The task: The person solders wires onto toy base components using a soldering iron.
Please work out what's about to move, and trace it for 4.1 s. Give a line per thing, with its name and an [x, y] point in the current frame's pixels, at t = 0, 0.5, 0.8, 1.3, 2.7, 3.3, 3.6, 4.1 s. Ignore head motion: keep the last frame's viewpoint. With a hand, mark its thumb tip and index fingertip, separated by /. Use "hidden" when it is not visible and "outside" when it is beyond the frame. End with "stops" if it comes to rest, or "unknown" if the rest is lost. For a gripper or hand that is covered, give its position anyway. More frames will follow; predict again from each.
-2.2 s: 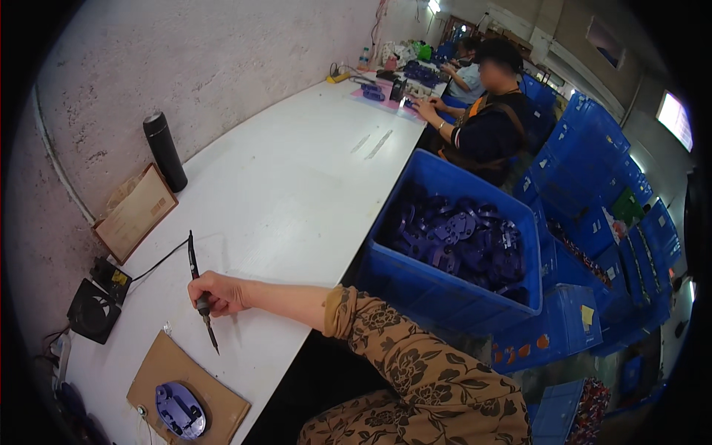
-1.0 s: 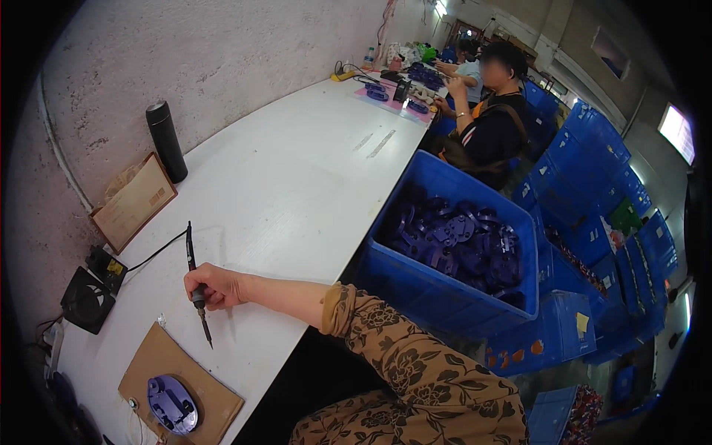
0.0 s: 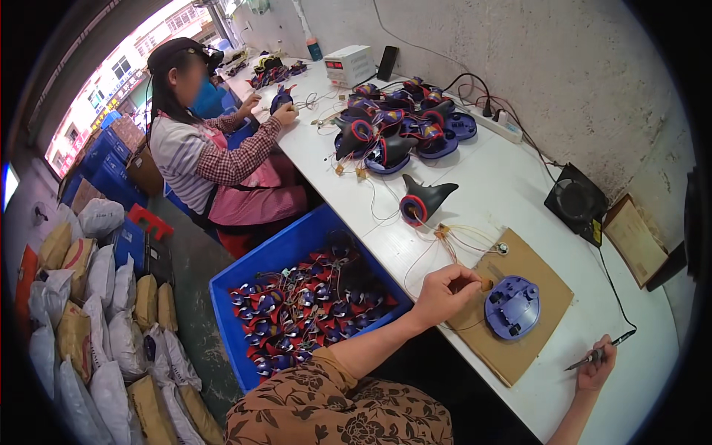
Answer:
soldering iron: [599, 354] [597, 357] [596, 358] [586, 335] [608, 359] [599, 358] [599, 364] [595, 364]
thin red wire: [407, 278] [407, 277] [403, 280] hidden [425, 249] [421, 252] stops
left hand: [475, 286]/[475, 282] [476, 286]/[476, 283] [473, 288]/[473, 285] [430, 260]/[430, 256] [456, 271]/[457, 270] unknown
right hand: [608, 342]/[604, 350] [608, 346]/[602, 354] [608, 344]/[601, 353] [588, 329]/[586, 337] [616, 353]/[610, 358] [606, 352]/[599, 356] [604, 361]/[597, 363] [596, 363]/[592, 362]

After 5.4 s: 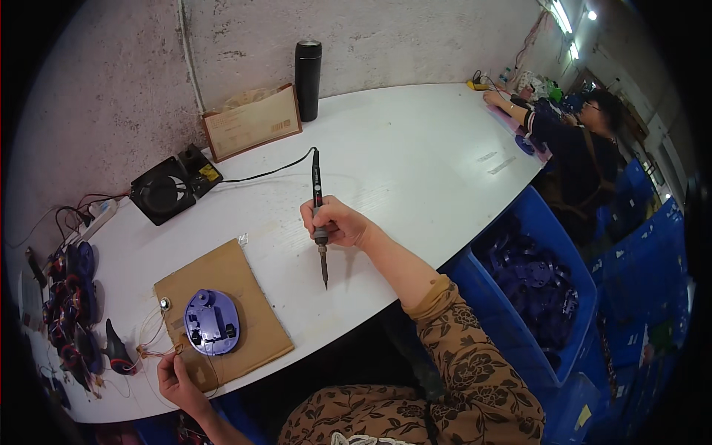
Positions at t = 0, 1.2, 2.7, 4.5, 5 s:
soldering iron: [319, 226] [313, 233] [259, 250] [250, 255] [252, 249]
left hand: [176, 358]/[176, 355] [173, 357]/[173, 354] [176, 353]/[175, 350] [165, 347]/[165, 346] [188, 323]/[187, 321]
right hand: [319, 221]/[319, 227] [311, 231]/[314, 235] [253, 243]/[261, 254] [251, 265]/[244, 256] [250, 237]/[250, 247]

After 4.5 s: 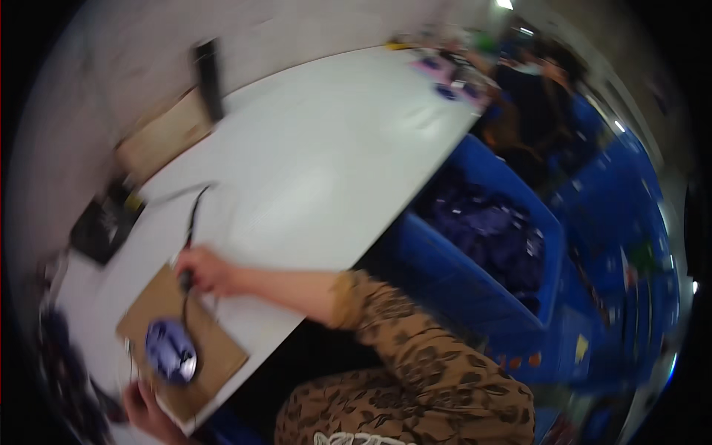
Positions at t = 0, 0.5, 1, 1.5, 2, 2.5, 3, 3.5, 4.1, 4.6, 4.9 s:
left hand: [141, 386]/[141, 385] [151, 357]/[149, 355] [161, 348]/[158, 348] [164, 346]/[162, 347] stops
right hand: [191, 282]/[180, 275] [179, 255]/[181, 265] [180, 260]/[183, 271] [180, 261]/[182, 273] [179, 263]/[184, 274] [180, 263]/[183, 273] stops

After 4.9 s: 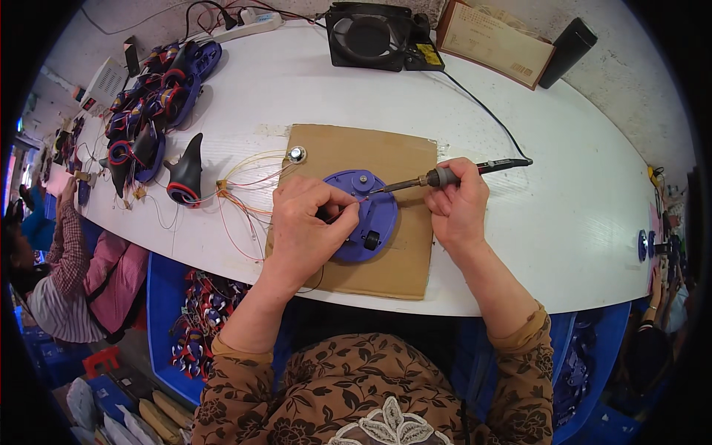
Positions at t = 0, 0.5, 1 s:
soldering iron: [446, 176] [446, 175] [477, 162]
left hand: [346, 206]/[344, 205] [346, 203]/[343, 206] [373, 245]/[344, 160]
right hand: [456, 161]/[448, 174] [457, 161]/[449, 170] [488, 149]/[479, 158]

